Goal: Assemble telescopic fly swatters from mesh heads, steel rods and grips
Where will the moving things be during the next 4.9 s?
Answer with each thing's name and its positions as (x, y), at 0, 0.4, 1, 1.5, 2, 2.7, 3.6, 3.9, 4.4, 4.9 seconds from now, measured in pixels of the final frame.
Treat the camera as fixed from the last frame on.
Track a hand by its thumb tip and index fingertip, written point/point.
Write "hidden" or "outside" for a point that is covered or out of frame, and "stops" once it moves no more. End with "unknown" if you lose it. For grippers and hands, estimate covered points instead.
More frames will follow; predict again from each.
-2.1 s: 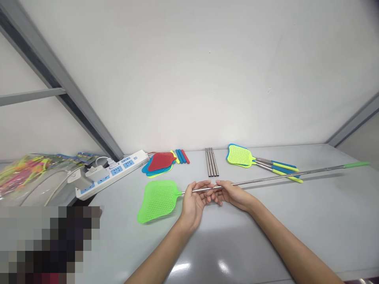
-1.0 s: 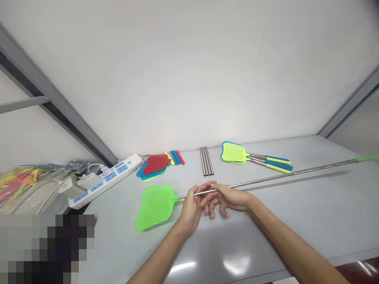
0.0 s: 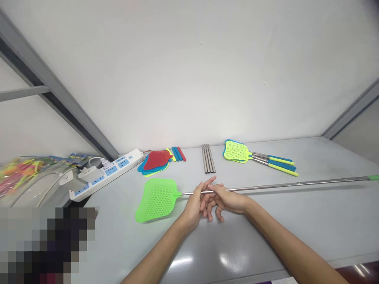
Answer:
left hand: (206, 183)/(216, 177) (206, 184)/(217, 180) (203, 182)/(215, 179) (198, 182)/(212, 178) (195, 182)/(208, 178) (195, 184)/(208, 178) (197, 183)/(208, 178) (187, 181)/(196, 176) (194, 179)/(208, 177) (204, 183)/(218, 179)
right hand: (208, 185)/(204, 210) (205, 184)/(201, 204) (205, 183)/(200, 201) (206, 184)/(203, 203) (207, 182)/(201, 200) (205, 182)/(202, 201) (206, 182)/(202, 200) (206, 181)/(201, 200) (209, 183)/(203, 207) (208, 184)/(204, 209)

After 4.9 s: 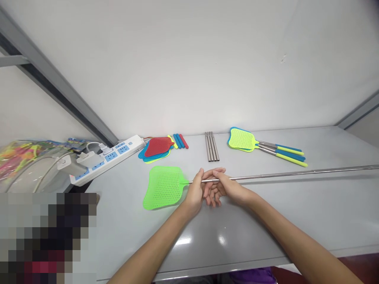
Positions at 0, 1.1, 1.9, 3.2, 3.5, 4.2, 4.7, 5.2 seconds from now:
green telescopic fly swatter: (244, 177) (237, 176) (245, 169) (240, 172) (241, 173) (243, 173) stops
left hand: (207, 170)/(221, 168) (213, 171)/(226, 172) (182, 170)/(199, 169) (178, 173)/(195, 169) (179, 174)/(197, 171) (182, 175)/(202, 173) (184, 176)/(206, 176) (186, 174)/(207, 176)
right hand: (212, 172)/(207, 196) (211, 172)/(207, 195) (221, 160)/(226, 175) (234, 159)/(237, 175) (232, 160)/(235, 177) (227, 162)/(229, 180) (221, 165)/(220, 183) (218, 165)/(216, 183)

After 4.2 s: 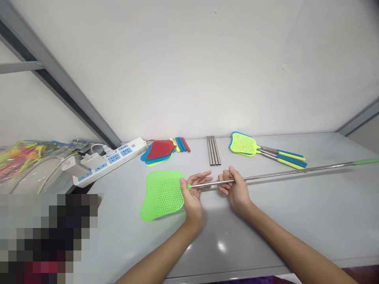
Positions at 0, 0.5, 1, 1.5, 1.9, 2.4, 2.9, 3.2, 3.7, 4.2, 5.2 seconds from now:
green telescopic fly swatter: (245, 178) (248, 181) (247, 179) (244, 170) (239, 170) (231, 171) (227, 172) (226, 174) (228, 176) (228, 175) (230, 170)
left hand: (184, 179)/(204, 177) (187, 179)/(208, 180) (188, 178)/(209, 180) (187, 172)/(203, 178) (181, 171)/(191, 175) (177, 170)/(186, 176) (176, 170)/(185, 173) (176, 174)/(186, 176) (178, 179)/(190, 182) (177, 180)/(189, 183) (183, 176)/(192, 178)
right hand: (229, 167)/(231, 184) (223, 169)/(222, 187) (220, 170)/(218, 187) (231, 159)/(233, 174) (238, 157)/(242, 168) (252, 156)/(255, 160) (254, 158)/(260, 163) (254, 158)/(260, 166) (257, 157)/(261, 167) (257, 156)/(261, 167) (259, 151)/(261, 161)

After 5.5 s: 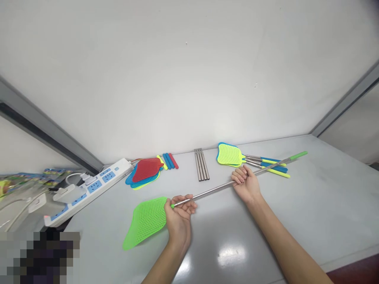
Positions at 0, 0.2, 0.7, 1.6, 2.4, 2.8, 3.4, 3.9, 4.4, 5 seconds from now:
green telescopic fly swatter: (219, 187) (218, 188) (213, 191) (209, 193) (213, 190) (217, 187) (219, 186) (230, 180) (233, 185) (231, 188)
left hand: (173, 198)/(182, 199) (172, 198)/(182, 200) (168, 199)/(179, 201) (165, 202)/(175, 204) (168, 197)/(177, 200) (169, 194)/(178, 196) (178, 186)/(197, 192) (209, 206)/(210, 193) (202, 201)/(198, 207) (205, 205)/(198, 217)
right hand: (243, 165)/(248, 175) (243, 167)/(247, 175) (240, 169)/(247, 177) (234, 171)/(240, 180) (235, 169)/(241, 177) (238, 167)/(239, 171) (243, 166)/(246, 175) (248, 164)/(250, 174) (251, 162)/(254, 171) (246, 165)/(251, 175)

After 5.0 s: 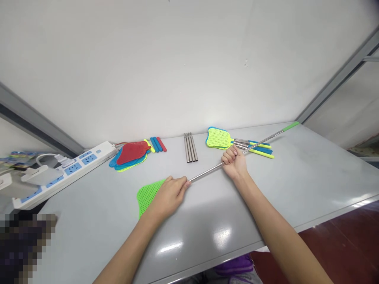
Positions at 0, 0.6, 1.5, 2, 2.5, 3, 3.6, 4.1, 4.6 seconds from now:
right hand: (233, 145)/(237, 155) (227, 148)/(231, 158) (228, 145)/(228, 152) (233, 145)/(233, 147) (247, 146)/(243, 149) (244, 148)/(244, 156) stops

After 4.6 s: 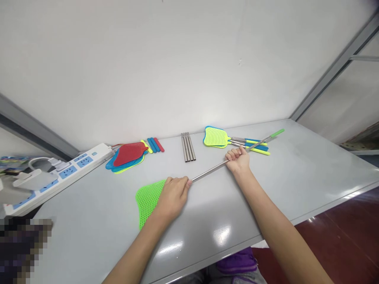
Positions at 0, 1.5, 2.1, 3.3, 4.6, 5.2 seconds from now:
green telescopic fly swatter: (214, 168) (212, 166) (209, 168) (217, 164) (223, 160) (223, 162)
left hand: (192, 181)/(187, 193) (188, 182)/(184, 193) (186, 182)/(184, 194) (194, 184)/(197, 181) (187, 181)/(172, 162) (190, 182)/(179, 165)
right hand: (240, 146)/(241, 154) (238, 144)/(239, 154) (233, 145)/(234, 156) (238, 141)/(239, 152) (251, 140)/(252, 151) (248, 141)/(250, 151)

